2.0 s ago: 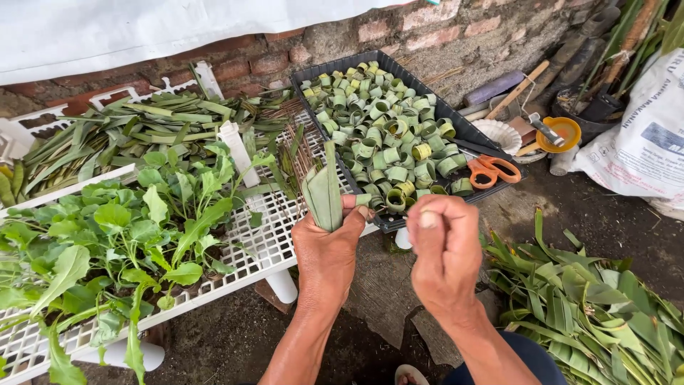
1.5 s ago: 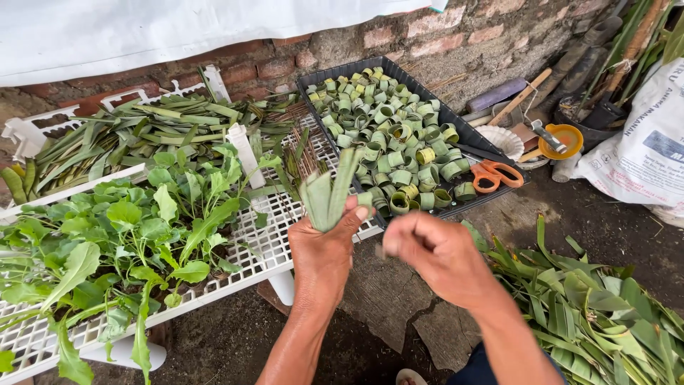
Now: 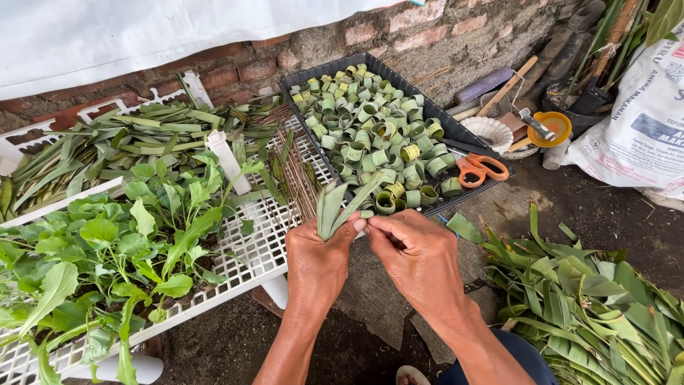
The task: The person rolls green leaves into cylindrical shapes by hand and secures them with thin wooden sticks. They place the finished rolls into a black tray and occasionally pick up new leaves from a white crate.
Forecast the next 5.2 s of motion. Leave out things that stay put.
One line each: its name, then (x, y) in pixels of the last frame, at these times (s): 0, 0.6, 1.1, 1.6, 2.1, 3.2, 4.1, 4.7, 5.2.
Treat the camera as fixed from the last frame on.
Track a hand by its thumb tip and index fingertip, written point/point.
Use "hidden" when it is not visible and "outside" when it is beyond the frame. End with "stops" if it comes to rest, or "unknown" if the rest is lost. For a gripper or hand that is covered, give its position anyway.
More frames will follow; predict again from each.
bunch of green leaf strips: (333, 213) (327, 212) (333, 212) (335, 214) (326, 212) (343, 224) (344, 206) (381, 218) (341, 196)
rolled green leaf ring: (366, 215) (363, 212) (364, 213) (364, 219) (359, 229) (374, 228) (369, 215) hidden hidden
short thin wooden stick: hidden hidden hidden hidden hidden hidden (374, 228) (414, 218) (446, 211)
left hand: (370, 215)/(364, 208) (361, 216)/(359, 213) (364, 217)/(363, 214) (362, 214)/(363, 224) (356, 230)/(358, 227) (370, 237)/(375, 228) (358, 227)/(362, 227) (368, 231)/(375, 227) (376, 199)/(372, 186)
right hand: (372, 228)/(367, 220) (370, 227)/(366, 219) (373, 227)/(366, 219) (370, 232)/(363, 226) (374, 234)/(364, 229) (387, 237)/(381, 235) (380, 231)/(369, 224) (387, 229)/(382, 233) (460, 186)/(458, 178)

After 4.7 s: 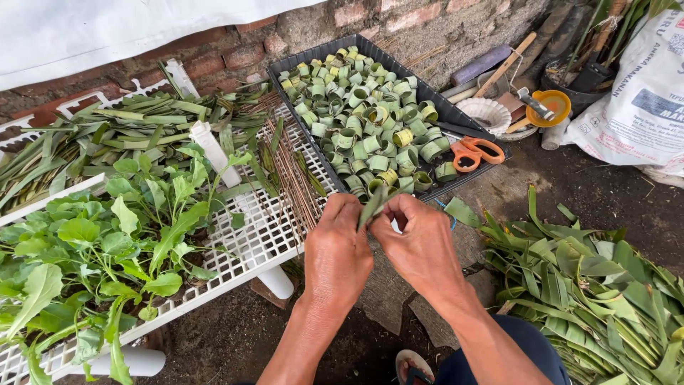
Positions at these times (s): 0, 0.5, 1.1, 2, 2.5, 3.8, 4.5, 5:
bunch of green leaf strips: (371, 209) (328, 187) (362, 195) (341, 239) (344, 253) (326, 235) (326, 244) (320, 248)
green leaf strip: hidden hidden (375, 201) (367, 251) (391, 242) (369, 237) (372, 249) (371, 248)
short thin wooden stick: (405, 207) (438, 198) (454, 179) hidden hidden hidden hidden (400, 223)
left hand: (358, 222)/(365, 218) (364, 189)/(360, 175) (378, 197)/(390, 186) (375, 226)/(387, 240) (392, 252)/(385, 260) (366, 227)/(368, 225) (375, 247)/(363, 254) (371, 249)/(379, 246)
right hand: (378, 219)/(373, 224) (452, 172)/(450, 164) (437, 179)/(455, 159) (391, 197)/(388, 187) (405, 196)/(401, 181) (375, 227)/(370, 226) (384, 248)/(381, 247) (383, 240)/(372, 234)

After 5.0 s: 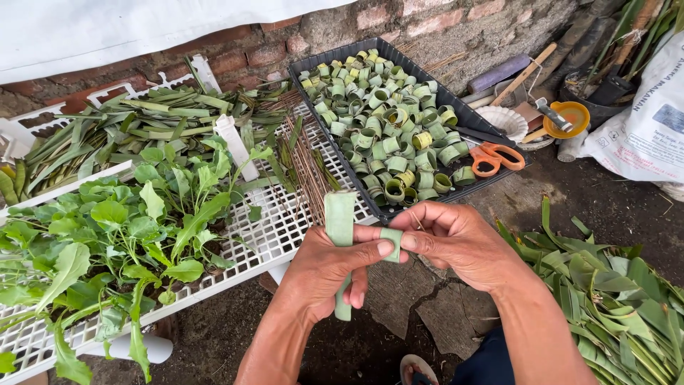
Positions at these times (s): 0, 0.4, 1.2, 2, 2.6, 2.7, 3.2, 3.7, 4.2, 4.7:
bunch of green leaf strips: (341, 242) (325, 218) (343, 214) (319, 203) (250, 211) (243, 210) (231, 185) (249, 178) (243, 176) (242, 176)
green leaf strip: (390, 245) (367, 215) (369, 208) (353, 202) (296, 203) (291, 200) (268, 173) (277, 166) (271, 164) (267, 163)
short thin wooden stick: (419, 222) (381, 219) (373, 216) (370, 217) (376, 269) hidden hidden hidden hidden hidden
left hand: (391, 245)/(398, 244) (365, 220)/(364, 212) (361, 221)/(363, 215) (342, 206)/(354, 197) (288, 203)/(294, 191) (283, 202)/(290, 189) (266, 175)/(271, 164) (269, 168)/(277, 161) (265, 166)/(272, 156) (262, 165)/(268, 155)
right hand: (402, 238)/(390, 232) (395, 236)/(386, 214) (377, 233)/(370, 216) (375, 228)/(371, 223) (383, 268)/(369, 272) (388, 252)/(373, 249) (357, 235)/(351, 234) (344, 239)/(351, 244) (337, 217)/(337, 224) (324, 197)/(322, 206)

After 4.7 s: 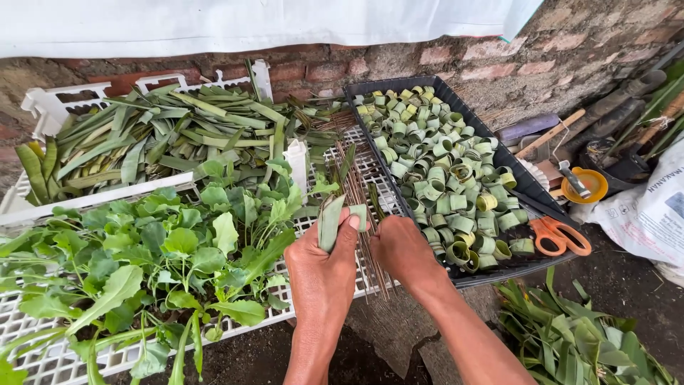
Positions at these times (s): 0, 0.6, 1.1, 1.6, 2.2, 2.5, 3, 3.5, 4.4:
bunch of green leaf strips: (328, 226) (320, 226) (316, 228) (316, 228) (318, 227) (319, 224) (317, 225) (308, 226) (308, 226)
green leaf strip: (358, 217) (352, 218) (348, 221) (347, 221) (349, 220) (349, 217) (348, 218) stops
left hand: (356, 221)/(356, 206) (351, 220)/(359, 214) (347, 223)/(352, 213) (347, 224)/(348, 215) (348, 223)/(352, 213) (347, 221)/(355, 217) (344, 218)/(355, 218) (335, 219)/(340, 211) (339, 219)/(339, 210)
right hand: (379, 242)/(380, 255) (384, 243)/(381, 245) (398, 280)/(392, 261) (441, 288)/(411, 275) (400, 265)/(386, 259) (388, 231)/(386, 250) (380, 229)/(378, 233) (373, 197)/(370, 204) (365, 177)/(358, 181)

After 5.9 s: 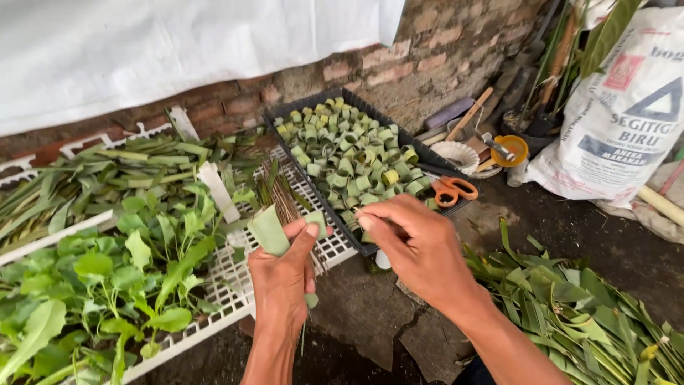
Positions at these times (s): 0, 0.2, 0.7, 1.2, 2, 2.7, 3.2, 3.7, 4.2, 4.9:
bunch of green leaf strips: (273, 236) (289, 242) (305, 248) (302, 252) (305, 252) (306, 253) (316, 263) (297, 249) (322, 253) (314, 252)
green leaf strip: (315, 224) (333, 231) (348, 238) (343, 237) (349, 245) (346, 248) (358, 264) (335, 241) (344, 237) (342, 238)
long thin wooden stick: (357, 214) (381, 228) (361, 237) (354, 245) hidden hidden hidden (411, 271) (440, 286) (460, 297)
left hand: (312, 226)/(313, 219) (328, 235)/(329, 224) (345, 244)/(345, 236) (343, 246)/(345, 238) (349, 249)/(355, 243) (348, 250)/(344, 249) (360, 266)/(367, 263) (337, 248)/(338, 247) (346, 251)/(347, 235) (342, 252)/(345, 242)
right hand: (368, 230)/(356, 215) (395, 253)/(384, 226) (373, 252)/(360, 231) (363, 257)/(351, 238) (370, 246)/(361, 231) (378, 239)/(370, 229) (367, 251)/(361, 251) (364, 262)/(350, 243) (356, 258)/(347, 244) (357, 253)/(351, 245)

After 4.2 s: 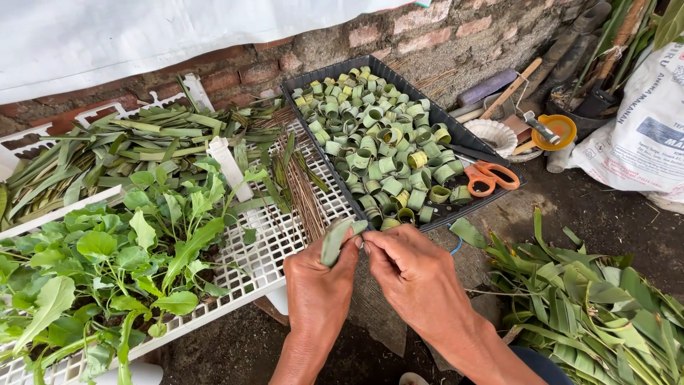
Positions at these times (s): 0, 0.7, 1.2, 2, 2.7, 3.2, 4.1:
bunch of green leaf strips: (335, 243) (325, 240) (320, 244) (325, 243) (361, 241) (393, 244) (379, 197)
green leaf strip: (359, 227) (357, 227) (365, 242) (367, 246) (376, 229) hidden hidden
long thin wooden stick: (467, 291) (491, 308) hidden hidden hidden hidden hidden
left hand: (361, 242)/(363, 225) (356, 243)/(360, 232) (360, 249)/(365, 246) (363, 251)/(367, 254) (362, 240)/(371, 228) (393, 236)/(389, 235) (401, 187)/(399, 171)
right hand: (372, 251)/(363, 235) (373, 247)/(367, 238) (381, 250)/(371, 244) (384, 250)/(370, 244) (383, 239)/(372, 230) (397, 244)/(406, 239) (488, 186)/(470, 173)

